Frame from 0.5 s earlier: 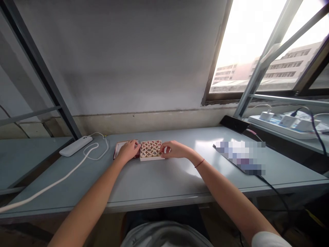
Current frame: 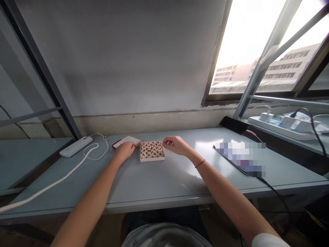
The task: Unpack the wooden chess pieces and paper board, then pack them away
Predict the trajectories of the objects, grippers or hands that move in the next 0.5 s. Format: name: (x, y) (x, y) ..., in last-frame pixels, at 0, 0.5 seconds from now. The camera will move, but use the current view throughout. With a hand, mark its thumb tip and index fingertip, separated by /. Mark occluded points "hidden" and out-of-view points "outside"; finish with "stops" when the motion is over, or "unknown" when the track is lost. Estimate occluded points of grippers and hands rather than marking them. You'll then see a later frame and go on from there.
red-sided printed chess box lid: (126, 143) (148, 134)
left hand: (133, 146)/(135, 149) (135, 134)/(134, 130)
right hand: (164, 145)/(163, 146) (159, 140)/(160, 131)

